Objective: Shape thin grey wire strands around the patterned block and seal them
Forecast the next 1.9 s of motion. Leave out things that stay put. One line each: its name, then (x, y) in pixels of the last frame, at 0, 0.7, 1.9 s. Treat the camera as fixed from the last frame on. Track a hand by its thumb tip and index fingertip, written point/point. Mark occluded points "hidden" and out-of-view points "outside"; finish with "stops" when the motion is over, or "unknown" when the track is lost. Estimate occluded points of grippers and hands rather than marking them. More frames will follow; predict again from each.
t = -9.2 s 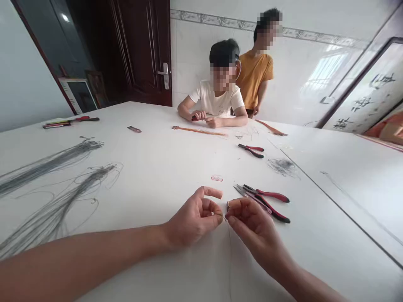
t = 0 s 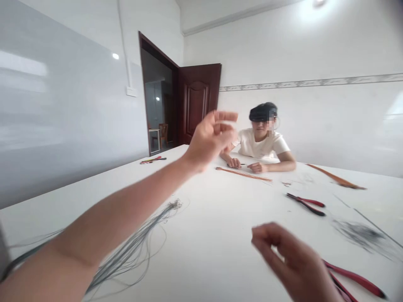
thin grey wire strand: hidden (274, 245) (287, 254)
left hand: (236, 131)/(235, 117) (291, 209)/(284, 197) (284, 208)/(284, 188)
right hand: (268, 236)/(266, 231) (292, 219)/(289, 207) (295, 213)/(300, 195)

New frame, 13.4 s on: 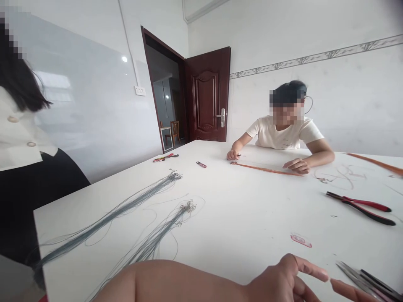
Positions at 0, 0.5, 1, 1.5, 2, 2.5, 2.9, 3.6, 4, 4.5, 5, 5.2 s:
gold and maroon patterned lighter (block): hidden hidden hidden outside outside (397, 295) (347, 275) (342, 276) (343, 277) (341, 275) (345, 280) (346, 281)
thin grey wire strand: hidden hidden hidden hidden outside outside (313, 262) (313, 266) (315, 267) (315, 267) (317, 271) (318, 271)

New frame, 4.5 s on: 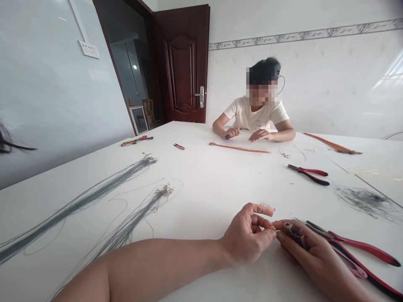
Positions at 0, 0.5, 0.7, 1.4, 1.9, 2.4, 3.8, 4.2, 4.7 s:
gold and maroon patterned lighter (block): (295, 233) (296, 236) (297, 236) (296, 235) (296, 235) (295, 235) (303, 240) (302, 235) (304, 236)
left hand: (278, 232)/(272, 216) (277, 237)/(273, 217) (277, 237)/(272, 216) (277, 237)/(273, 217) (276, 237)/(273, 218) (277, 237)/(275, 221) (279, 241)/(279, 223) (281, 236)/(276, 216) (282, 233)/(274, 214)
right hand: (276, 231)/(271, 227) (278, 241)/(271, 228) (278, 240)/(271, 227) (279, 238)/(272, 225) (278, 240)/(271, 226) (277, 242)/(268, 227) (282, 243)/(280, 227) (284, 230)/(281, 218) (287, 229)/(285, 219)

